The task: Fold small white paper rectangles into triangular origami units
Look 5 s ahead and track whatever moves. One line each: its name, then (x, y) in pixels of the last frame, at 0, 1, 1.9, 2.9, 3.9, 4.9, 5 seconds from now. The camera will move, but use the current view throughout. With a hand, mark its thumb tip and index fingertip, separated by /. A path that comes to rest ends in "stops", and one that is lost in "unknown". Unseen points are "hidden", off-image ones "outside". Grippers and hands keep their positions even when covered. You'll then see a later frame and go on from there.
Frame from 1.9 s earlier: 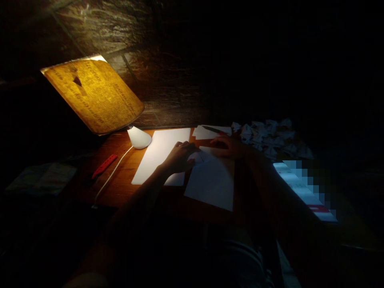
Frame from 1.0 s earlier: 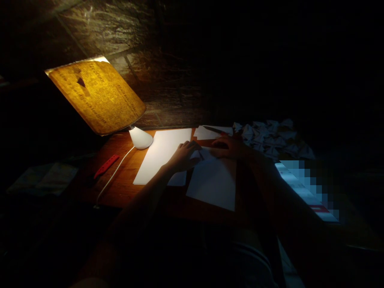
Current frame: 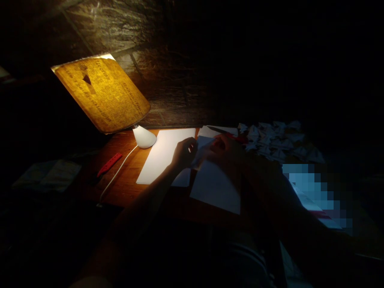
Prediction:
small folded white paper: (203, 150) (209, 157) (203, 158) (202, 158) (202, 158) (203, 152) (202, 152)
left hand: (197, 146)/(197, 150) (197, 147)/(201, 146) (205, 148)/(200, 150) (205, 148)/(199, 151) (203, 144)/(196, 151) (200, 142)/(198, 143) (203, 146)/(200, 143)
right hand: (208, 149)/(212, 142) (207, 145)/(206, 147) (204, 149)/(208, 153) (202, 150)/(212, 157) (202, 148)/(214, 156) (208, 145)/(207, 149) (209, 143)/(209, 149)

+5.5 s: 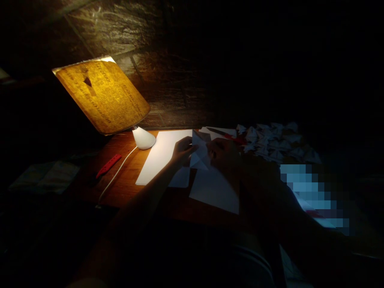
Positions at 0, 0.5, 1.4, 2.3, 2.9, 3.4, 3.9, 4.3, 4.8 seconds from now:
small folded white paper: (200, 150) (203, 146) (203, 143) (204, 140) (203, 150) (203, 153) (203, 154) (204, 151) (204, 150)
left hand: (201, 146)/(197, 144) (199, 144)/(196, 145) (196, 144)/(195, 143) (196, 146)/(191, 143) (204, 148)/(195, 153) (202, 146)/(192, 154) (199, 142)/(190, 153) (200, 143)/(192, 153) (201, 145)/(193, 154)
right hand: (206, 145)/(210, 151) (207, 140)/(214, 150) (208, 145)/(208, 144) (201, 149)/(209, 135) (204, 143)/(210, 147) (205, 143)/(211, 150) (205, 143)/(213, 151) (208, 141)/(214, 148) (205, 143)/(210, 148)

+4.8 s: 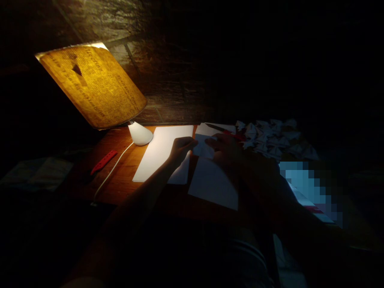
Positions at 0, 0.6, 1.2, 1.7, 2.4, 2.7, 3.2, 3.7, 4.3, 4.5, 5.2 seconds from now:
small folded white paper: (203, 146) (205, 161) (204, 160) (206, 152) (210, 133) (204, 134) (203, 143) (203, 139) (201, 142) (202, 145) (201, 147)
left hand: (200, 141)/(192, 150) (204, 153)/(195, 156) (205, 150)/(197, 154) (200, 141)/(192, 149) (197, 142)/(196, 136) (201, 142)/(198, 142) (202, 144)/(195, 148) (198, 138)/(194, 136) (202, 145)/(197, 146) (200, 148)/(197, 150) (200, 152)/(193, 155)
right hand: (204, 139)/(210, 144) (203, 150)/(206, 152) (203, 144)/(212, 151) (208, 137)/(217, 146) (218, 128)/(222, 135) (210, 138)/(218, 136) (206, 140)/(210, 132) (207, 141)/(213, 145) (207, 145)/(211, 146) (204, 147)/(209, 150) (206, 148)/(213, 152)

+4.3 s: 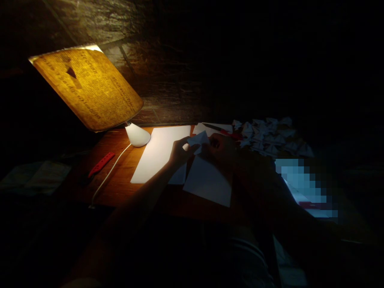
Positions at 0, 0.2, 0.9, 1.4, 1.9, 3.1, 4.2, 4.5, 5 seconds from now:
small folded white paper: (199, 142) (199, 144) (199, 147) (200, 148) stops
left hand: (199, 144)/(195, 146) (198, 148)/(194, 150) (198, 152)/(191, 155) (200, 153)/(194, 155) (197, 154)/(197, 156) (198, 156)/(193, 156) (197, 156)/(201, 151) stops
right hand: (204, 145)/(208, 146) (202, 147)/(206, 150) (203, 148)/(210, 151) (203, 150)/(208, 153) (204, 154)/(205, 155) (207, 154)/(204, 155) (205, 155)/(203, 153) stops

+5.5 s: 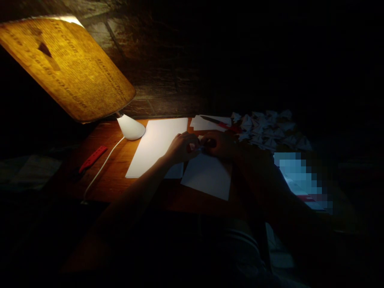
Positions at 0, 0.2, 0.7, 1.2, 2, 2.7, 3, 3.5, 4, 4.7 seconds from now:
left hand: (198, 152)/(197, 148) (198, 153)/(196, 149) (197, 152)/(199, 149) (196, 152)/(200, 150) (197, 149)/(199, 151) (198, 150)/(201, 151) (195, 151)/(201, 153) (188, 151)/(202, 152) stops

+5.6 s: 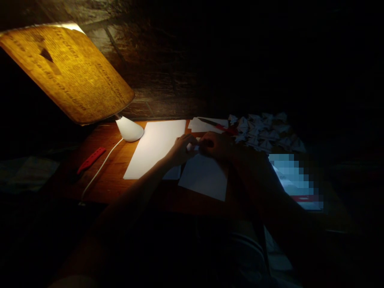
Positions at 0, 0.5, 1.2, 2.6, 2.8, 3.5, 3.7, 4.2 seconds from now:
left hand: (196, 151)/(196, 146) (194, 141)/(192, 141) (193, 139)/(191, 143) (193, 143)/(189, 147) (195, 144)/(190, 147) (193, 139)/(184, 144) stops
right hand: (200, 149)/(199, 146) (191, 143)/(199, 146) (192, 143)/(197, 146) (192, 146)/(196, 149) (191, 146)/(196, 148) (190, 145)/(195, 147) (190, 146)/(195, 146) (195, 142)/(197, 146)

